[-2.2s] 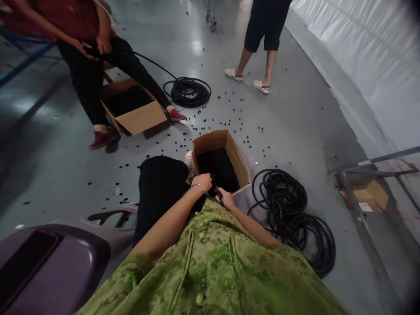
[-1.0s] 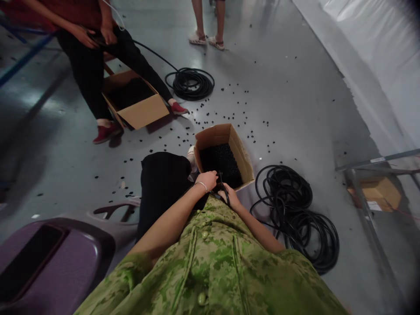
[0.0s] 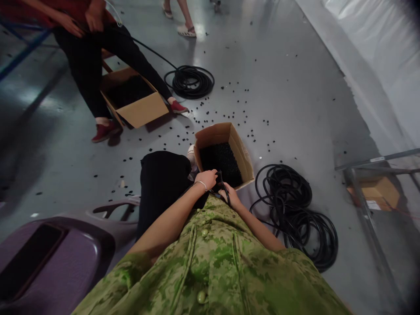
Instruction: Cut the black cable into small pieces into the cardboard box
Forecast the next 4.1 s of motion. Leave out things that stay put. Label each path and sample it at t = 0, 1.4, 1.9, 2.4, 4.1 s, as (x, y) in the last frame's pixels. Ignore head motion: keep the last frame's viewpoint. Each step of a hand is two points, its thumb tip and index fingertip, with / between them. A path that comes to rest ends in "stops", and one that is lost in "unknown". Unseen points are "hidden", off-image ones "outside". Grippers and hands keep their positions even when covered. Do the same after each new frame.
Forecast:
left hand: (216, 175)/(216, 175) (217, 176)/(217, 176) (216, 176)/(215, 177) (207, 176)/(208, 176) (214, 182)/(213, 180)

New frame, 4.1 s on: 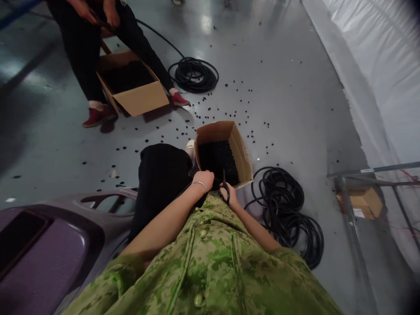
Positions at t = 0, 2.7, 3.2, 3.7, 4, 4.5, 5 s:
black-handled scissors: (224, 186) (227, 191) (229, 189) (233, 188) (235, 188) (238, 184) (228, 190)
black cable length: (218, 179) (210, 195) (205, 202) (221, 186) (223, 184) (228, 183) (224, 173)

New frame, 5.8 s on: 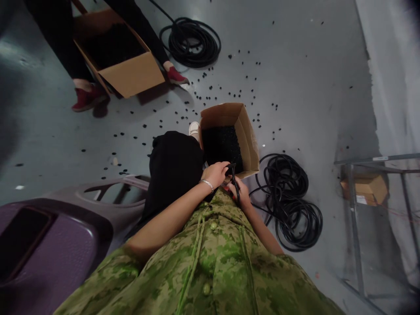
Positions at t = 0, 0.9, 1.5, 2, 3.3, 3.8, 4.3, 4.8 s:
left hand: (226, 168)/(230, 164) (222, 166)/(222, 167) (224, 169)/(223, 168) (223, 170)/(220, 166) (225, 167)/(224, 165) (225, 167)/(224, 166) (225, 167)/(224, 167) (223, 166)/(220, 165)

